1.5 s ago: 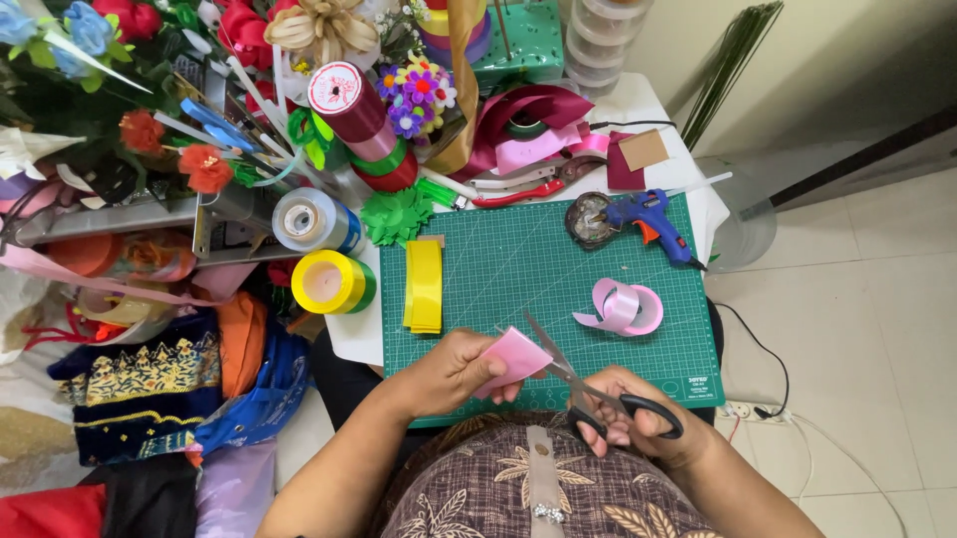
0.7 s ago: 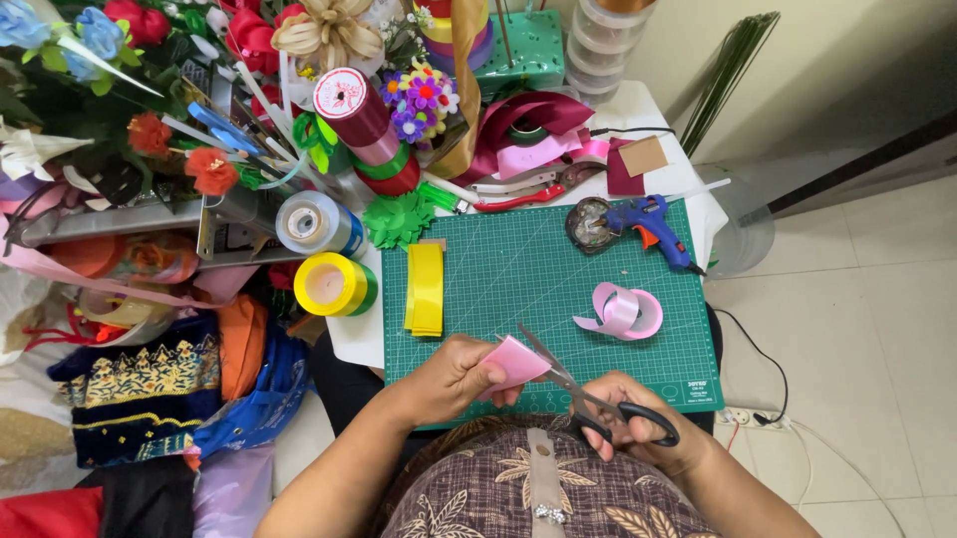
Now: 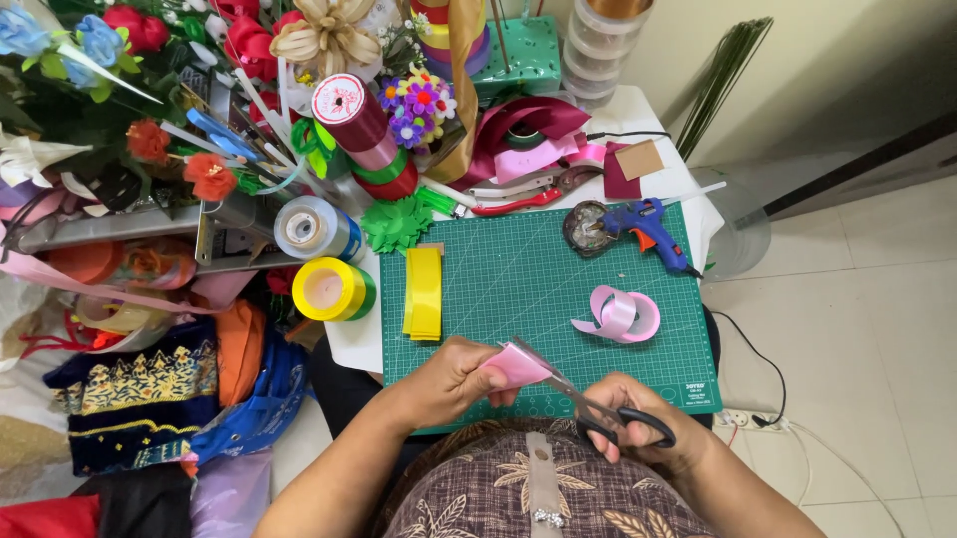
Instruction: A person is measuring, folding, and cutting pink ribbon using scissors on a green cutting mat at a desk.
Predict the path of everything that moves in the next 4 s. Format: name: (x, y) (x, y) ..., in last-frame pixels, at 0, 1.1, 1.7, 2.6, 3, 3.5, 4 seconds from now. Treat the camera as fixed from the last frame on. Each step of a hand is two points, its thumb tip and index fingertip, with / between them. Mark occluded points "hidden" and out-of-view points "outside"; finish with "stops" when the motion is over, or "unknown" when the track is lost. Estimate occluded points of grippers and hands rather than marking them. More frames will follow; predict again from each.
black-handled scissors: (577, 398) (571, 393) (569, 390) (567, 389) (571, 384) (554, 364) hidden
bunch of pink ribbon strips: (516, 366) (527, 371) (532, 375) (530, 375) (520, 360) (450, 306) (481, 304)
left hand: (503, 376)/(518, 393) (517, 386)/(514, 402) (525, 387)/(515, 402) (522, 384)/(511, 398) (512, 368)/(507, 390) (424, 283)/(478, 284) (450, 289)/(499, 273)
right hand: (629, 429)/(598, 446) (621, 427)/(587, 447) (616, 424)/(581, 439) (611, 421)/(573, 440) (598, 414)/(588, 428) (569, 390)/(577, 369) (502, 343)/(509, 323)

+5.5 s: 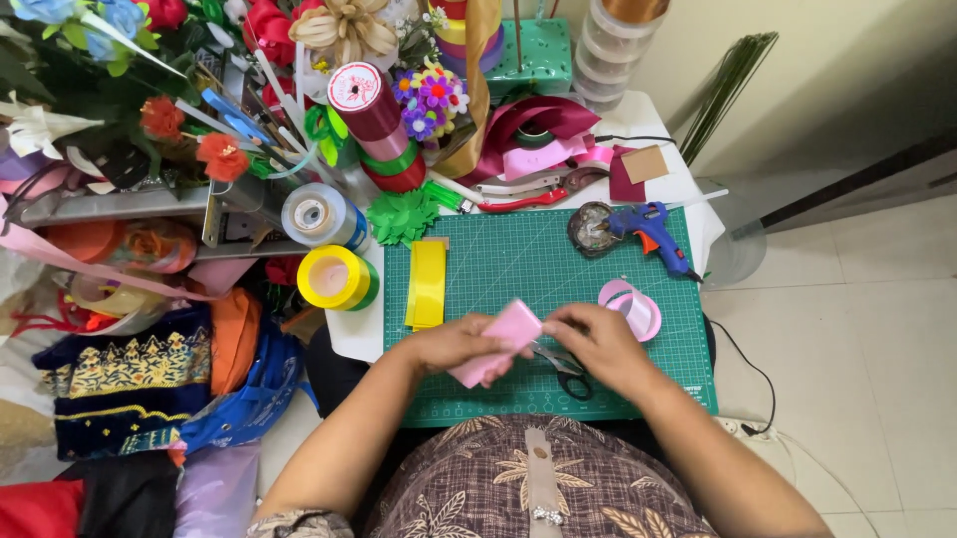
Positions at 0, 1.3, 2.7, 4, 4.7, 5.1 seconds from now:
black-handled scissors: (559, 368) (553, 344) (541, 357) (571, 361) (573, 376) (569, 370)
bunch of pink ribbon strips: (496, 342) (466, 318) (472, 320) (502, 346) (502, 354) (507, 360)
left hand: (512, 345)/(522, 357) (452, 291)/(487, 320) (463, 295)/(499, 327) (510, 337)/(534, 363) (506, 346)/(530, 373) (514, 356)/(534, 381)
right hand: (544, 327)/(542, 325) (562, 383)/(544, 377) (568, 391)/(539, 412) (614, 385)/(572, 412) (604, 404)/(585, 423) (610, 396)/(575, 417)

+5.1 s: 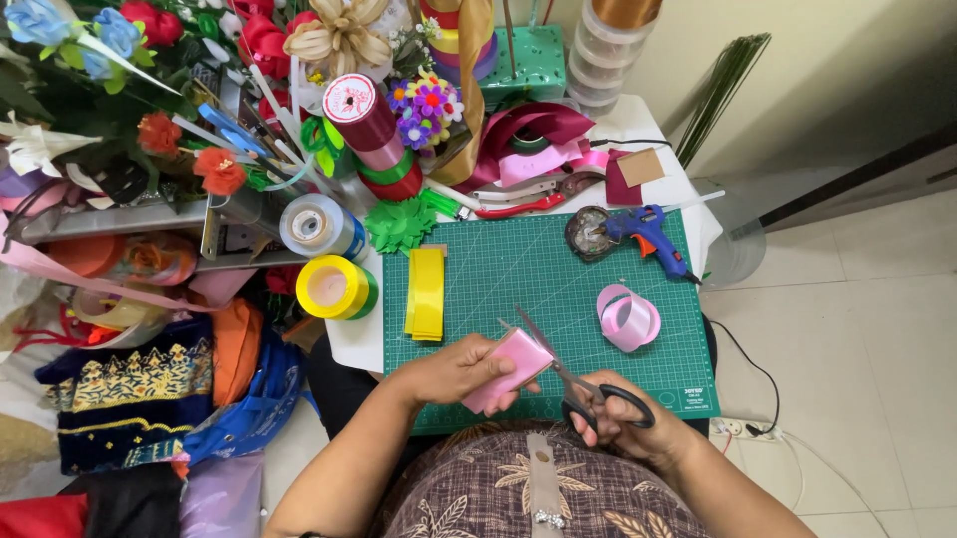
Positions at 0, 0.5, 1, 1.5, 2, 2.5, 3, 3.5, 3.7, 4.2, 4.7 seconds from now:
black-handled scissors: (568, 378) (566, 383) (562, 383) (559, 382) (572, 356) (560, 348) (565, 376) stops
bunch of pink ribbon strips: (507, 369) (502, 374) (503, 381) (503, 384) (471, 346) (474, 334) (484, 344) (493, 343) (495, 342) (503, 312) (511, 300)
left hand: (514, 366)/(534, 390) (508, 370)/(531, 399) (514, 375)/(531, 406) (514, 381)/(528, 410) (465, 322)/(499, 356) (458, 304)/(498, 332) (470, 315)/(515, 348) (484, 316)/(524, 351) (487, 315)/(526, 349) (516, 316)/(519, 349) (507, 327)/(526, 333)
right hand: (610, 404)/(576, 425) (600, 414)/(580, 430) (593, 411)/(575, 424) (588, 409)/(568, 423) (588, 387)/(598, 371) (566, 369)/(563, 360) (505, 315)/(505, 292) (522, 311)/(524, 287) (521, 315)/(527, 296) (523, 315)/(534, 302) (514, 308)/(531, 293)

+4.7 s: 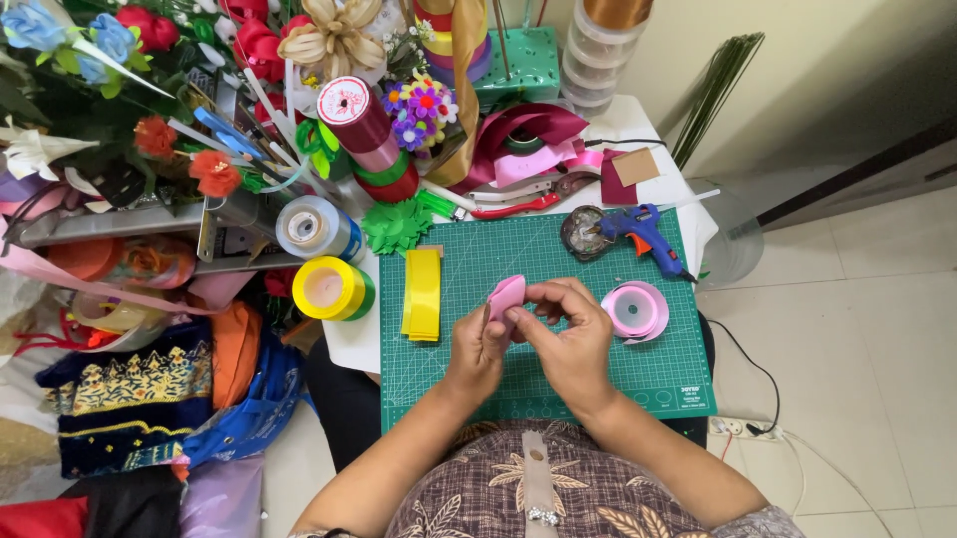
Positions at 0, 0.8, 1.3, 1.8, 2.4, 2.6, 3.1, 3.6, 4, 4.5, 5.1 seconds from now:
brown cardboard template: hidden hidden (453, 321) (411, 345) (431, 330) (452, 332) (471, 335) (484, 323) (543, 306) (546, 295) (546, 295)
bunch of pink ribbon strips: (504, 300) (500, 291) (433, 277) (386, 298) (411, 279) (443, 281) (449, 304) (455, 325) (447, 325) (470, 335) (464, 282)
bunch of pink ribbon strips: hidden (512, 305) (514, 276) (461, 258) (467, 267) (467, 267) (467, 267) (467, 267) (467, 267) (467, 267) hidden
left hand: (499, 327)/(520, 333) (505, 319)/(527, 318) (422, 299)/(473, 299) (374, 323)/(441, 315) (415, 308)/(464, 303) (451, 314)/(483, 316) (476, 312)/(502, 320) (460, 306)/(484, 307) (449, 304)/(476, 300) (484, 311)/(507, 319) (481, 324)/(469, 297)
right hand: (507, 309)/(524, 294) (507, 312)/(517, 297) (528, 261)/(533, 252) (461, 282)/(460, 282) (478, 318)/(469, 299) (466, 319)/(473, 307) (483, 314)/(491, 310) (502, 295)/(509, 296) (544, 283)/(552, 266) (480, 299)/(479, 277) (481, 249)/(479, 235)

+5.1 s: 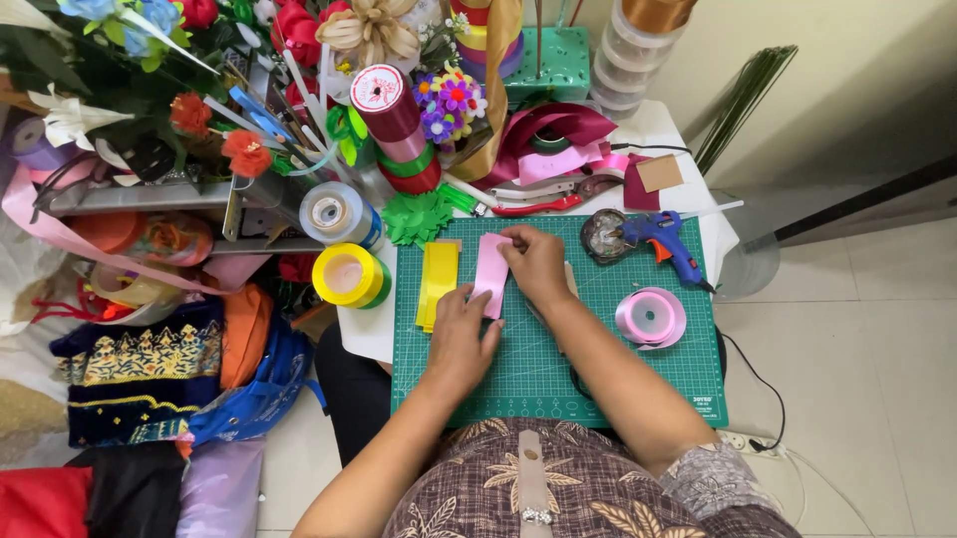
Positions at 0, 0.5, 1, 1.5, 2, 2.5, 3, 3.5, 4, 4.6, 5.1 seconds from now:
brown cardboard template: (570, 282) (570, 282) (570, 282) (570, 282) (570, 282) (578, 308) (583, 312) (574, 362) (564, 367) stops
single pink ribbon strip: hidden hidden hidden hidden hidden hidden (555, 265) (571, 306) (511, 263) (485, 269) (487, 275)
left hand: (498, 320)/(487, 293) (507, 318)/(494, 297) (501, 313)/(487, 293) (540, 328)/(530, 304) (580, 345)/(558, 298) (537, 275)/(547, 256) (541, 254)/(544, 249) (555, 278)/(554, 269) (492, 236)/(495, 227) (480, 236)/(481, 229) (484, 247)/(492, 213)
right hand: (500, 246)/(500, 232) (499, 245)/(494, 226) (483, 245)/(478, 224) (621, 344)/(613, 336) (662, 352)/(662, 331) (552, 347)/(587, 303) (573, 349)/(595, 313) (578, 393)/(592, 352) (524, 285)/(533, 251) (492, 295)/(495, 277) (681, 334)/(668, 329)

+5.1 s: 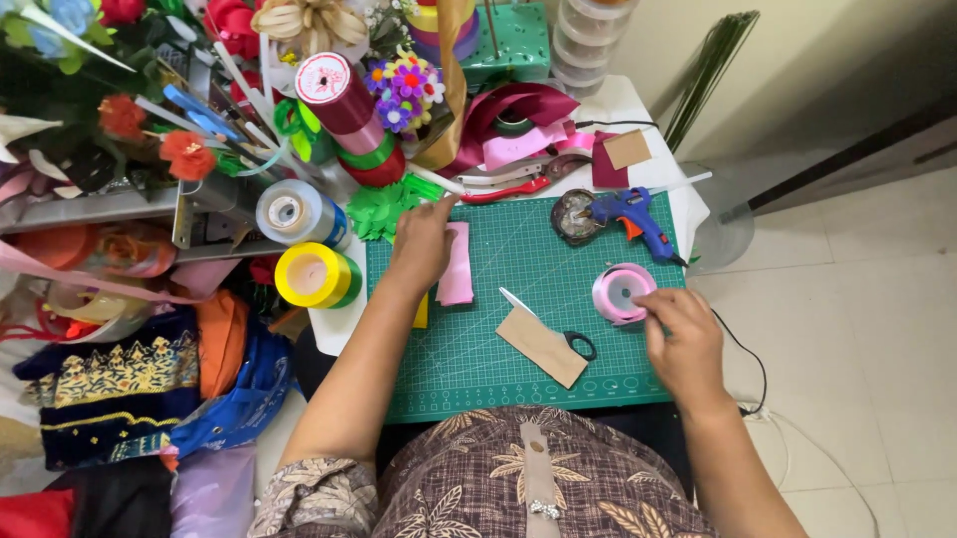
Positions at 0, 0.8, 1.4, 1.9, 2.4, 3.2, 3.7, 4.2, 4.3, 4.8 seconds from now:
brown cardboard template: (541, 348) (559, 308) (534, 323) (515, 294) (530, 285) (505, 270) (517, 276) (482, 273) (482, 284) (500, 281)
pink ribbon roll: (624, 293) (624, 293) (624, 293) (586, 296) (566, 306) (567, 292) (601, 288) (592, 280) (592, 280) hidden
left hand: (451, 235)/(456, 199) (552, 317)/(510, 273) (559, 317)/(565, 322) (534, 288)/(539, 277) (554, 299)/(549, 271) (539, 277)/(537, 254) (541, 284)/(540, 264) (516, 279)/(521, 257) (449, 266)/(510, 251) (473, 299)/(519, 254)
right hand: (650, 308)/(636, 304) (558, 350)/(581, 316) (660, 330)/(617, 274) (580, 325)/(591, 271) (557, 313)/(567, 281) (590, 286)/(584, 265) (575, 304)/(624, 292) (539, 297)/(541, 296) (534, 298)/(528, 306) (519, 291)/(534, 296)

